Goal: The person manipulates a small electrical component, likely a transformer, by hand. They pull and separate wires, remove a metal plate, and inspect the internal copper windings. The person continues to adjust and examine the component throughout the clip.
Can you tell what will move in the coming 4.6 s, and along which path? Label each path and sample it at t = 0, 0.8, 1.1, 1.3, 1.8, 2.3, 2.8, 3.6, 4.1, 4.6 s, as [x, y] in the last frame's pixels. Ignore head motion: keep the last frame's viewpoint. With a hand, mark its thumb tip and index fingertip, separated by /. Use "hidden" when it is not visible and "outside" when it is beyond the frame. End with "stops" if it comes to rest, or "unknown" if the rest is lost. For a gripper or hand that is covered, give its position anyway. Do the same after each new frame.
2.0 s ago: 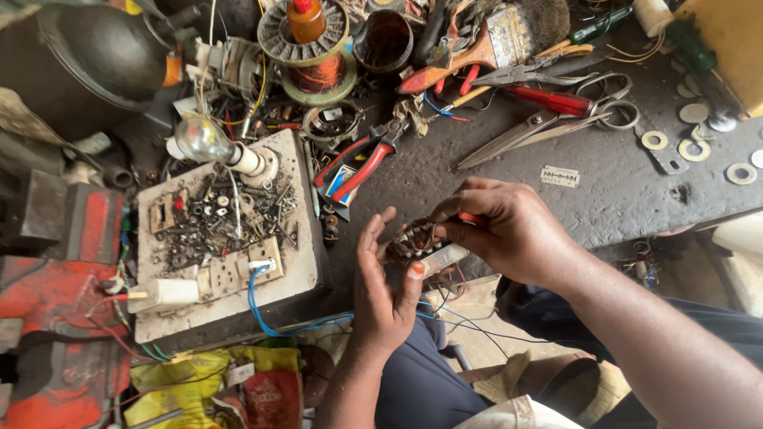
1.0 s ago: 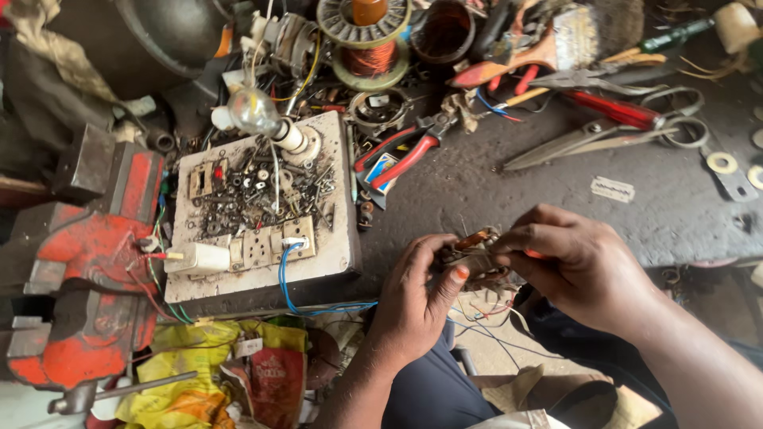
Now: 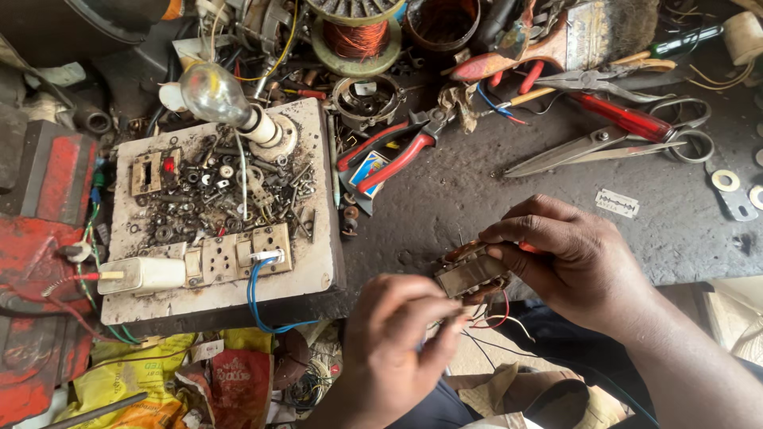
small orange-red screwdriver: [528, 248] [590, 348] [561, 334] [554, 335] [555, 360] [567, 358] [553, 356] [546, 354] [543, 358] [537, 353]
left hand: [462, 319]/[449, 307] [442, 330]/[442, 314] [463, 365]/[443, 316] [461, 320]/[438, 284] [454, 312]/[437, 273] [483, 342]/[455, 315] [479, 331]/[482, 321] [478, 338]/[479, 326] [476, 331]/[471, 324] [485, 338]/[484, 329]
right hand: [492, 255]/[489, 236] [544, 351]/[548, 333] [515, 341]/[517, 319] [510, 334]/[514, 321] [509, 363]/[514, 355] [530, 362]/[526, 355] [526, 359]/[512, 365] [517, 358]/[505, 367] [516, 362]/[502, 373] [509, 360]/[493, 367]

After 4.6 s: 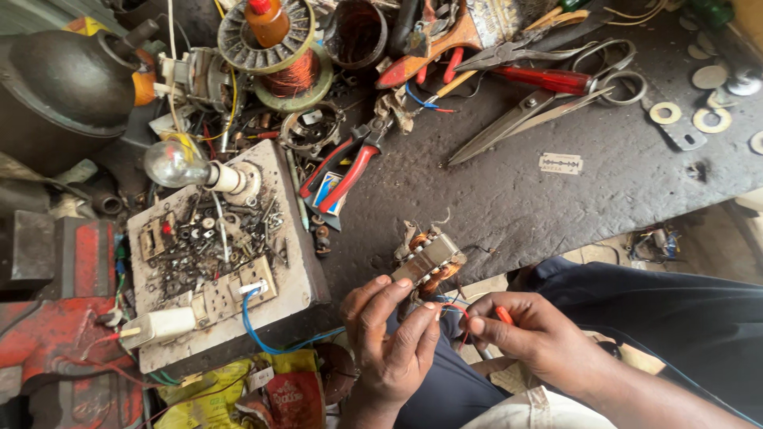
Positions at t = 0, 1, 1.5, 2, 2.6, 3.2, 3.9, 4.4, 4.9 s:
small motor stator with copper windings and wires: [426, 260] [431, 258] [430, 265] [449, 277] [452, 290] [451, 294] [446, 295] [444, 289] [433, 281]
small orange-red screwdriver: [504, 316] [514, 316] [545, 316] [541, 314] [540, 317] [532, 316] [515, 324] [517, 321] [522, 327]
left hand: [439, 314]/[430, 306] [436, 320]/[404, 296] [395, 293]/[381, 248] [420, 310]/[397, 259] [428, 329]/[404, 275] [428, 332]/[405, 276] [425, 331]/[402, 274] [422, 325]/[401, 267] [409, 309]/[387, 258]
right hand: [477, 328]/[468, 338] [482, 334]/[478, 329] [496, 323]/[492, 304] [489, 316]/[488, 290] [490, 318]/[491, 302] [483, 315]/[484, 296] [478, 312]/[481, 308] [486, 306]/[492, 298] [483, 319]/[482, 311]

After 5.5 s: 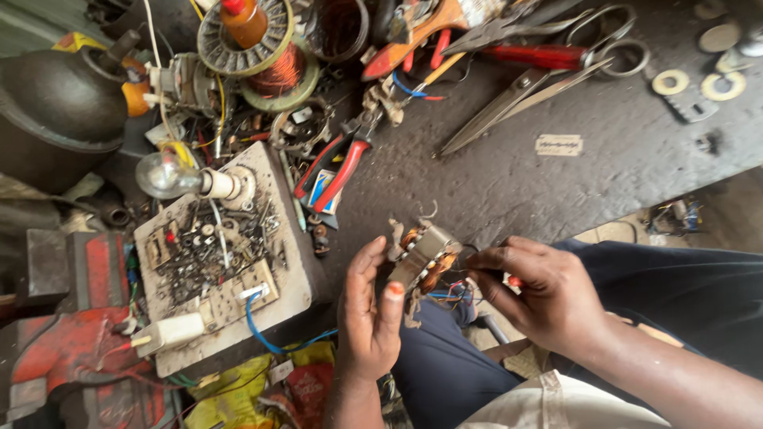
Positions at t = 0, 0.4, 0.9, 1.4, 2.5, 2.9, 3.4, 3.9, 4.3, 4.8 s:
small motor stator with copper windings and wires: [423, 257] [427, 248] [442, 240] [440, 240] [430, 244] [428, 252] [431, 247] [427, 239] stops
small orange-red screwdriver: [514, 281] [524, 275] [524, 274] [524, 270] [608, 113] stops
double-edge razor blade: [558, 144] [558, 144] [558, 144] [558, 144] [551, 174] [576, 225] [482, 274] [456, 256] stops
left hand: [394, 286]/[380, 240] [427, 279]/[429, 248] [455, 276]/[457, 259] [442, 264]/[446, 250] [438, 274]/[437, 258] [430, 275]/[432, 260] [434, 272]/[434, 258] [434, 265]/[432, 249] stops
right hand: [476, 278]/[471, 261] [482, 274]/[480, 260] [480, 278]/[480, 261] [481, 274]/[481, 258] [562, 245]/[561, 174] [614, 243]/[586, 226] [493, 287]/[494, 276] [466, 265]/[468, 240] [457, 262]/[458, 238] [460, 256]/[460, 234]

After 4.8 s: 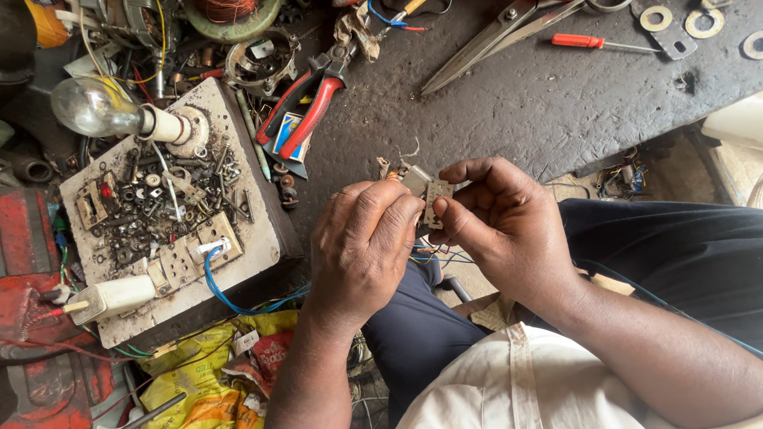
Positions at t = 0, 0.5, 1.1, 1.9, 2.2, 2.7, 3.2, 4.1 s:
double-edge razor blade: [436, 204] [432, 205] [432, 204] [434, 215] [516, 200] [493, 217] [459, 211] [434, 211]
right hand: [444, 205]/[444, 183] [439, 209]/[439, 188] [436, 210]/[437, 189] [442, 217]/[441, 199] [531, 204]/[519, 166] [508, 231]/[501, 205] [469, 222]/[473, 213] [443, 220]/[441, 208]

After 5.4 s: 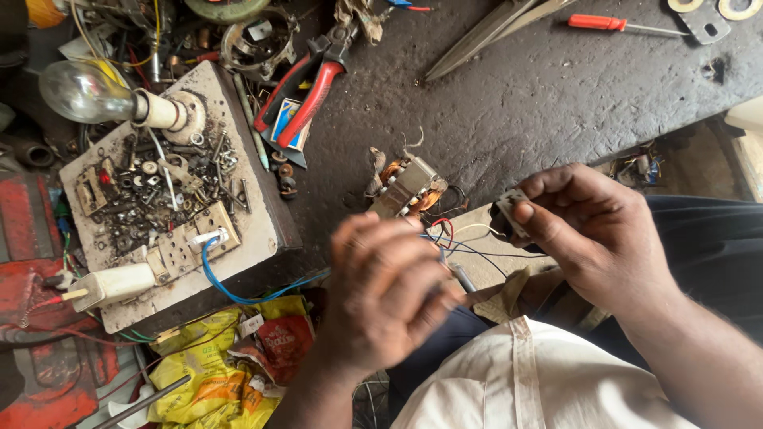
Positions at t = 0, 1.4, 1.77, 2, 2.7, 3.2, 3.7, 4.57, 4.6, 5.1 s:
small motor stator with copper windings and wires: [405, 188] [405, 188] [405, 188] [404, 203] [398, 203] [394, 202] [391, 198] [371, 193] [371, 191] [392, 182]
double-edge razor blade: [514, 211] [534, 93] stops
left hand: [463, 292]/[441, 266] [357, 262]/[341, 236] [363, 261]/[336, 216] [370, 262]/[340, 214] [428, 262]/[356, 192] [396, 234]/[371, 173] [390, 230]/[360, 165] [375, 228]/[339, 162] [377, 225]/[341, 162] [391, 205]/[361, 145]
right hand: [529, 209]/[525, 198] [569, 116]/[577, 66] [474, 241]/[474, 199] [467, 236]/[462, 209] [470, 233]/[473, 206] [471, 223]/[466, 193] [489, 196]/[482, 169] [482, 162]/[434, 132] [482, 160]/[434, 130] [483, 137]/[461, 95]

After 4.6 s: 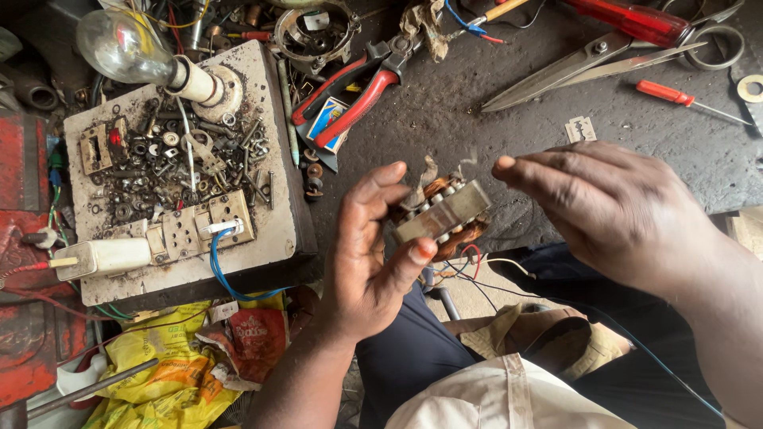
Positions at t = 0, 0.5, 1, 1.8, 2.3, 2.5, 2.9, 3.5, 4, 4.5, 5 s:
left hand: [428, 247]/[395, 171] [438, 226]/[414, 156] [429, 224]/[414, 155] [410, 226]/[400, 158] [399, 219]/[382, 166] [407, 219]/[387, 169] [402, 216]/[387, 168] [399, 211]/[382, 166] [402, 211]/[385, 165] [410, 214]/[393, 167] [407, 213]/[392, 167]
right hand: [540, 198]/[505, 160] [534, 172]/[526, 126] [528, 287]/[507, 249] [583, 246]/[564, 214] [575, 243]/[573, 215] [543, 303]/[545, 292] [480, 283]/[492, 251] [470, 262]/[476, 239] [458, 264]/[456, 257] [449, 282]/[451, 268] [474, 267]/[481, 249]

